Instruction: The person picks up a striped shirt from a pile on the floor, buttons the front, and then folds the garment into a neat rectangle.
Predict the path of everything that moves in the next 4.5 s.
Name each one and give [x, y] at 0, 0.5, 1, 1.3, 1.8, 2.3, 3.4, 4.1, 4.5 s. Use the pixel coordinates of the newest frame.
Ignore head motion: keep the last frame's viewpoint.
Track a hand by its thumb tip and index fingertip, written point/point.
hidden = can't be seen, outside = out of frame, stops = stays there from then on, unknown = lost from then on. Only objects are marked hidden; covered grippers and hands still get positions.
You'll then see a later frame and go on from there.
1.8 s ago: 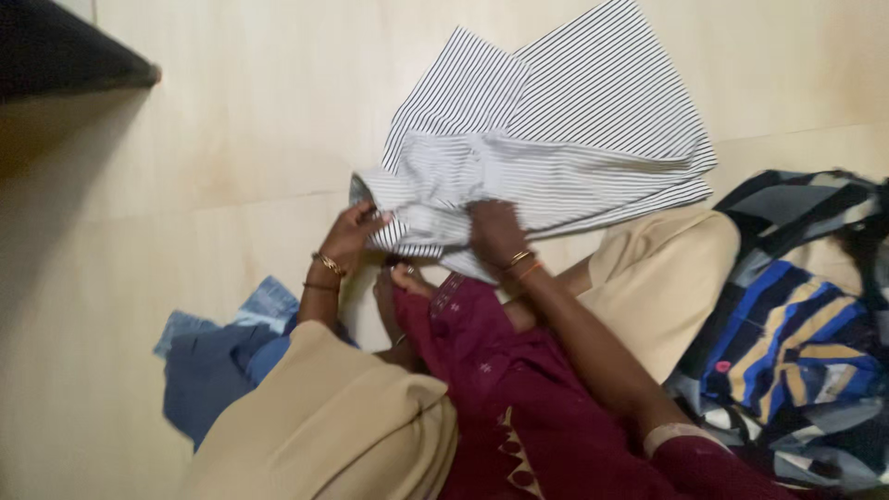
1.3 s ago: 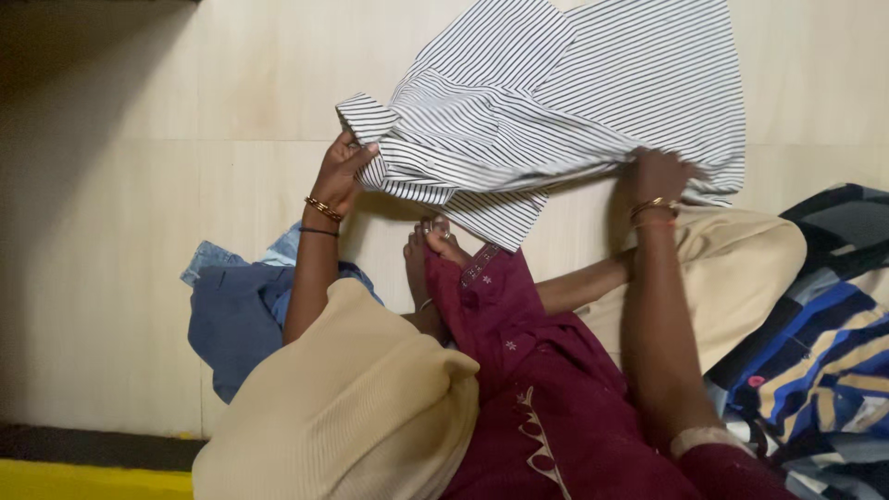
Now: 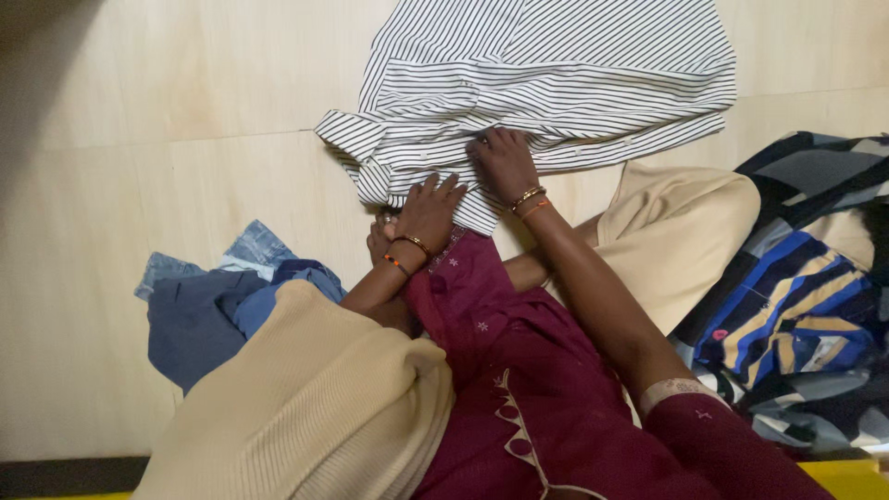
left hand: [446, 211]/[463, 187] [456, 180]/[462, 171] [464, 178]/[459, 177] [462, 183]/[458, 186] [467, 192]/[467, 187] [468, 196]/[462, 192] [465, 193]/[464, 188] [465, 179]/[453, 181] [467, 184]/[455, 176]
right hand: [475, 160]/[471, 148] [474, 157]/[474, 156] [468, 173]/[474, 168] [471, 181]/[474, 175] [475, 185]/[474, 175] [477, 191]/[481, 183] [476, 183]/[477, 178] [482, 183]/[475, 178] [474, 183]/[472, 175]

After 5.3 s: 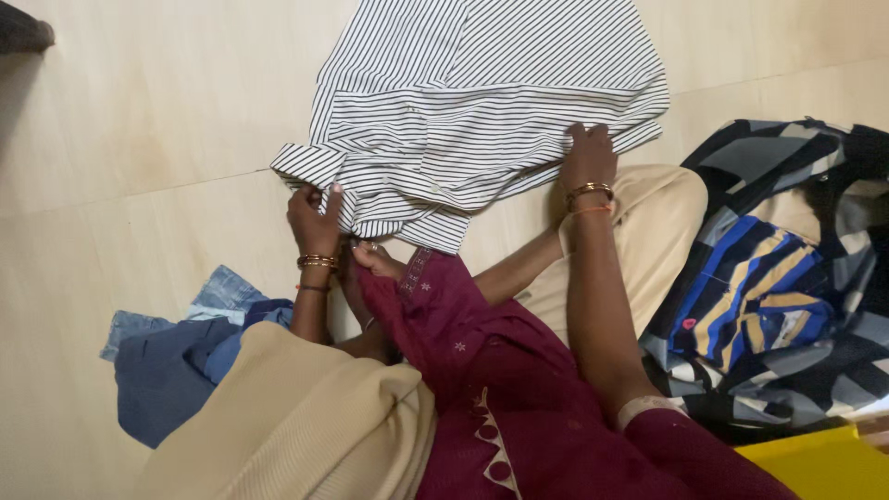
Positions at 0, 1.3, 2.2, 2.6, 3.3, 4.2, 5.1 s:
white shirt with black stripes: [479, 114] [440, 119] [444, 109] [437, 120] [432, 132] [441, 121] [444, 116]
left hand: [338, 188]/[320, 191] [419, 219]/[422, 195] [449, 213]/[446, 191] [435, 188]/[428, 182] [434, 196]/[430, 194] [438, 196]/[441, 171] [446, 184]/[442, 178]
right hand: [573, 149]/[565, 135] [549, 171]/[553, 148] [451, 160]/[449, 153] [443, 184]/[440, 181] [438, 187]/[444, 182] [464, 170]/[459, 167] [459, 172]/[463, 165]

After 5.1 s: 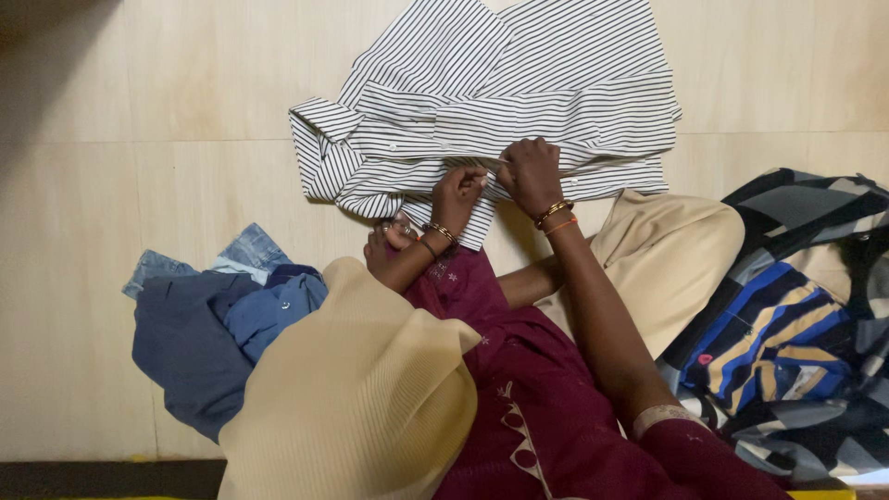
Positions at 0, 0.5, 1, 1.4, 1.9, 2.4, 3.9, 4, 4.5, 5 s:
white shirt with black stripes: [495, 111] [494, 110] [485, 123] [488, 116] [492, 121] [494, 122] [473, 106] stops
left hand: [485, 179]/[481, 172] [484, 177]/[477, 171] [478, 186]/[472, 180] [478, 190]/[469, 182] [482, 191]/[470, 195] [481, 190]/[467, 189] [421, 153]/[416, 145] [447, 162]/[443, 164] [473, 183]/[469, 197] [483, 197]/[476, 207]
right hand: [500, 169]/[505, 162] [492, 171]/[496, 167] [484, 185]/[491, 182] [488, 190]/[491, 183] [487, 195]/[492, 189] [486, 194]/[488, 187] [519, 195]/[549, 163] [505, 191]/[522, 166] [485, 185]/[488, 182] [498, 185]/[501, 177]

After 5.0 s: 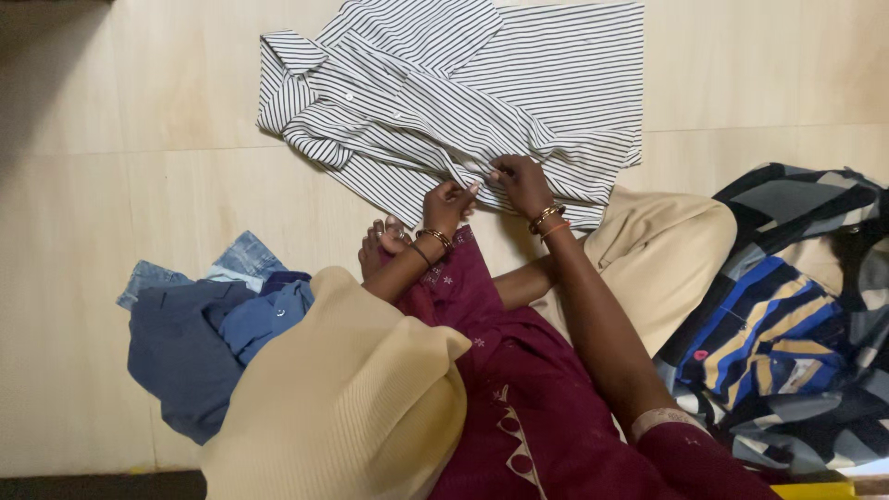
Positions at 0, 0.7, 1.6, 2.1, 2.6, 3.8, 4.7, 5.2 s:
left hand: [477, 187]/[470, 198] [478, 181]/[469, 192] [470, 191]/[469, 198] [473, 190]/[469, 204] [472, 190]/[468, 204] [468, 191]/[468, 199] [476, 189]/[479, 193] [488, 209]/[488, 205]
right hand: [491, 175]/[494, 167] [488, 176]/[493, 170] [481, 190]/[485, 183] [475, 191]/[484, 188] [480, 189]/[483, 186] [475, 191]/[482, 190] [560, 179]/[561, 174] [534, 193]/[543, 179]

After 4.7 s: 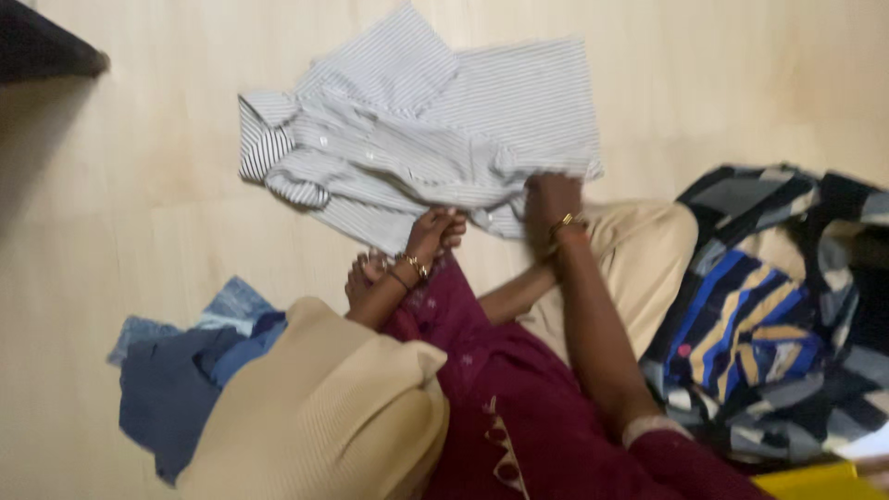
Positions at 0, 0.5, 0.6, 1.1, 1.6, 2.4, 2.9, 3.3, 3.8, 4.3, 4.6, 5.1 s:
white shirt with black stripes: [424, 133] [422, 126] [422, 127] [415, 121] stops
left hand: [451, 209]/[455, 213] [465, 226]/[465, 223] [467, 229]/[467, 222] [462, 237]/[477, 217] [479, 215]/[474, 208] [478, 223]/[475, 217] [478, 217]/[476, 212] [476, 213]/[474, 208] [472, 212]/[468, 206] [474, 210]/[464, 212] stops
right hand: [531, 193]/[531, 188] [506, 207]/[513, 194] [494, 215]/[500, 202] [505, 198]/[505, 191] [502, 192]/[503, 189] [493, 201]/[494, 196] [485, 211]/[488, 206] [487, 212]/[488, 208] [484, 212]/[487, 206] [480, 212]/[484, 205] stops

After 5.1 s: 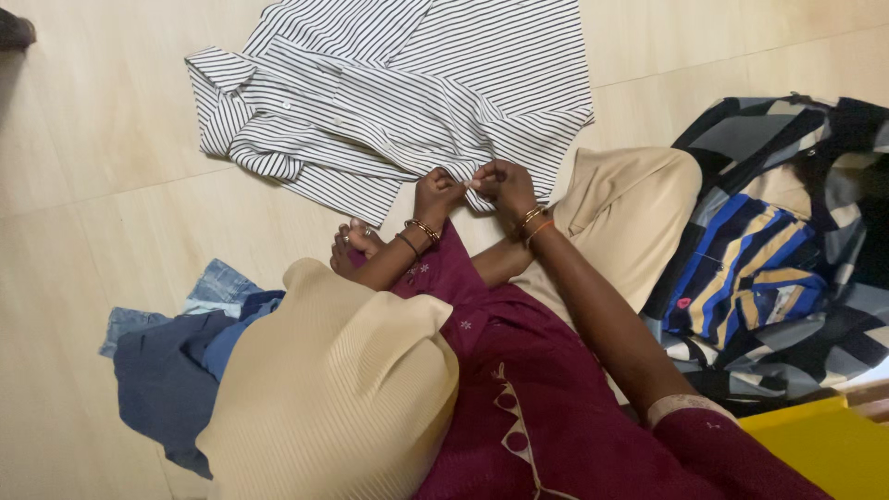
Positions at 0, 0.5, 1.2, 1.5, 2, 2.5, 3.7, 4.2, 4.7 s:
white shirt with black stripes: [397, 92] [397, 93] [414, 98] [405, 121] [443, 116] [436, 108] [428, 130] [427, 139] [431, 139]
left hand: [467, 184]/[455, 184] [460, 179]/[456, 176] [363, 154]/[347, 119] [335, 194]/[331, 175] [320, 132]/[313, 117] [340, 61]/[314, 42] [188, 209]/[165, 179] [223, 220]/[202, 201] [230, 222]/[207, 193]
right hand: [471, 182]/[475, 179] [472, 182]/[479, 177] [504, 160]/[496, 154] [523, 158]/[515, 152] [575, 152]/[567, 120] [610, 122]/[626, 103] [636, 125]/[641, 105] [563, 150]/[583, 134] [574, 146]/[568, 124]

